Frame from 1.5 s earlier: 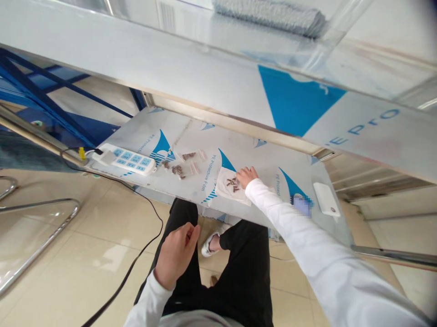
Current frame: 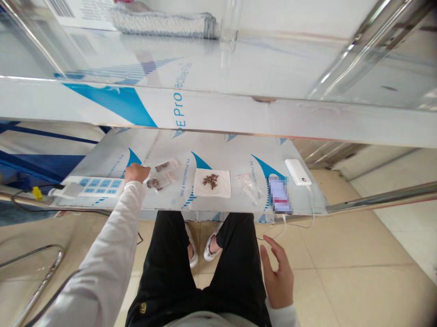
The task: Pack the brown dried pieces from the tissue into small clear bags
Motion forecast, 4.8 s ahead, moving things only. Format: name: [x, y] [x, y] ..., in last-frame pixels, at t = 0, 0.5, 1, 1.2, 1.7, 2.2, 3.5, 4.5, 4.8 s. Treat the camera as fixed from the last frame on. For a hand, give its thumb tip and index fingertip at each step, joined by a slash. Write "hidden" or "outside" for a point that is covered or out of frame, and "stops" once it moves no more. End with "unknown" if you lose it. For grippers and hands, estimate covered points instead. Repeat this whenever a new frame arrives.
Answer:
small clear zip bag: [148, 176] [198, 220] [195, 246] [194, 247] [192, 247] [212, 189] [245, 182] [242, 187] [242, 187]
small clear zip bag: [158, 183] [158, 183] [158, 183] [158, 183] [158, 183] [158, 183] [158, 181] [147, 190] [180, 212]
left hand: [148, 170]/[143, 171] [205, 220]/[207, 221] [198, 250]/[199, 258] [191, 250]/[189, 258] [187, 244]/[186, 251] [173, 241]/[175, 246] [165, 183]/[164, 180] [149, 185]/[148, 187] [175, 228]/[177, 219]
right hand: [264, 251]/[265, 239] [202, 218]/[199, 217] [200, 248]/[203, 262] [209, 248]/[205, 243] [191, 258]/[193, 233] [210, 195]/[211, 183] [241, 188]/[258, 172] [222, 242]/[221, 231] [181, 219]/[181, 213]

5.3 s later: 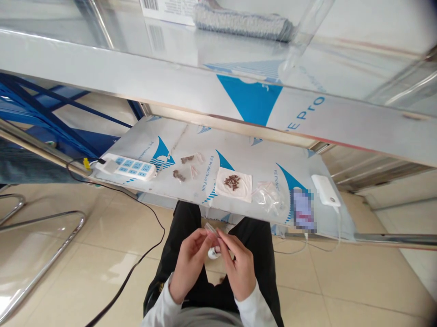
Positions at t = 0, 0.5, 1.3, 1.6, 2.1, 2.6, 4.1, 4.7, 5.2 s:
small clear zip bag: [212, 231] [214, 244] [237, 244] [241, 206] [234, 176] [230, 176] [233, 175] [238, 175] [237, 176]
left hand: [213, 236]/[216, 237] [218, 249]/[217, 257] [225, 233]/[224, 241] [213, 219]/[210, 224] [184, 245]/[181, 253] [183, 232]/[180, 239] [175, 241]/[174, 248] [216, 213]/[216, 215] [234, 183]/[232, 179]
right hand: [221, 244]/[216, 229] [219, 251]/[216, 259] [223, 253]/[228, 228] [235, 212]/[236, 197] [236, 180]/[235, 178] [233, 175]/[233, 178] [240, 175]/[235, 173] [243, 180]/[240, 170] [239, 176]/[244, 177]

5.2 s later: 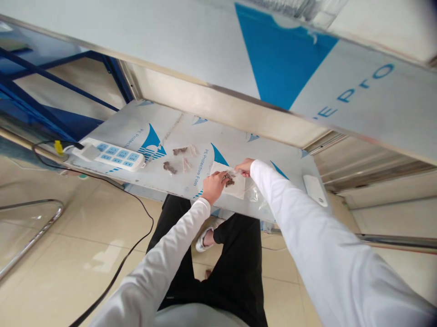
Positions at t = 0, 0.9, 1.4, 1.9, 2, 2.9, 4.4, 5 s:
small clear zip bag: [233, 173] [246, 180] [276, 234] [273, 194] [270, 189] [270, 189] [270, 189] hidden
small clear zip bag: [173, 167] [173, 167] [173, 167] [173, 167] [173, 167] [173, 165] [228, 241] [236, 181]
left hand: [228, 179]/[227, 174] [227, 179]/[231, 177] [257, 216]/[253, 214] [240, 229]/[240, 235] [228, 233]/[229, 238] [184, 167]/[181, 167] [227, 236]/[222, 243] [197, 221]/[197, 231]
right hand: [234, 172]/[239, 174] [244, 177]/[247, 178] [264, 216]/[259, 216] [265, 189]/[271, 181] [256, 189]/[264, 181] [260, 202]/[269, 194] [220, 264]/[231, 221] [230, 185]/[232, 174]

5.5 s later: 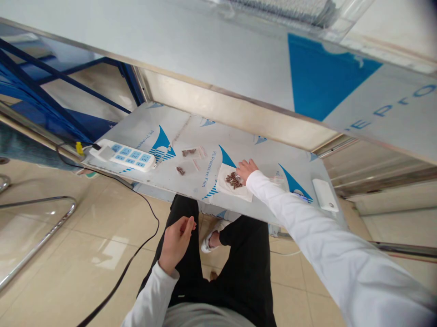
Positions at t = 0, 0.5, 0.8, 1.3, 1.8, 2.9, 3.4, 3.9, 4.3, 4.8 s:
small clear zip bag: [238, 175] [273, 183] [275, 190] [275, 190] [275, 190] [275, 190] [275, 190] [275, 190] hidden hidden
small clear zip bag: [186, 169] [186, 169] [192, 172] [191, 169] hidden [238, 250] [249, 257] [252, 215] [245, 177] [268, 175]
left hand: [194, 218]/[195, 228] [194, 179]/[192, 180] [200, 168]/[191, 169] [198, 167]/[189, 168] unknown
right hand: [242, 180]/[238, 174] [268, 187]/[275, 174] [287, 203]/[303, 197] [267, 261]/[267, 248] [255, 251]/[250, 242] [245, 262]/[240, 276] [236, 279]/[249, 237] [241, 216]/[246, 201] [243, 182]/[242, 175] [262, 178]/[266, 166]

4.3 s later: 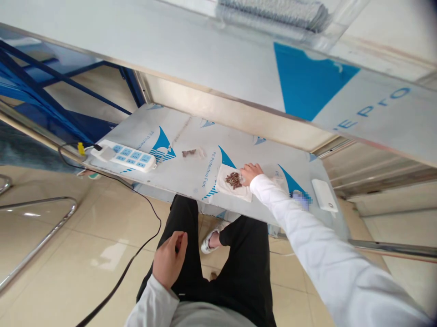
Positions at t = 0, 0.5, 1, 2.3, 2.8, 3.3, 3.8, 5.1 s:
small clear zip bag: [244, 177] [266, 175] [283, 192] [284, 192] [284, 192] [284, 192] [284, 192] hidden
small clear zip bag: [193, 153] [193, 153] [191, 157] [229, 230] [224, 238] [227, 243] [229, 249] [242, 180]
left hand: [186, 237]/[186, 238] [192, 210]/[191, 211] [196, 163]/[197, 161] [235, 233]/[233, 233] [230, 236]/[228, 240] [220, 250]/[217, 257] [228, 249]/[226, 251] [187, 235]/[181, 249]
right hand: [241, 182]/[241, 175] [261, 179]/[265, 166] [275, 195]/[288, 185] [238, 239]/[231, 222] [227, 251]/[226, 239] [240, 249]/[235, 250] [225, 279]/[237, 231] [243, 184]/[243, 177]

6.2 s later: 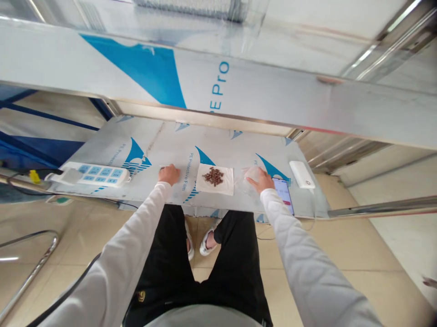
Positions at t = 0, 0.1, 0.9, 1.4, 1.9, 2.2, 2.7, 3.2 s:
small clear zip bag: [171, 172] [169, 173] [210, 245] [190, 272] [183, 268] [198, 230] [213, 173] [209, 172]
left hand: [179, 171]/[175, 172] [174, 171]/[172, 172] [218, 261]/[213, 267] [187, 270]/[184, 280] [180, 256]/[177, 266] [168, 244]/[164, 249] [166, 255]/[166, 247] [165, 254]/[166, 247]
right hand: [248, 178]/[258, 168] [246, 180]/[259, 168] [217, 256]/[212, 262] [205, 267]/[202, 273] [179, 284]/[186, 243] [198, 232]/[200, 213] [216, 173]/[215, 175] [212, 171]/[210, 175]

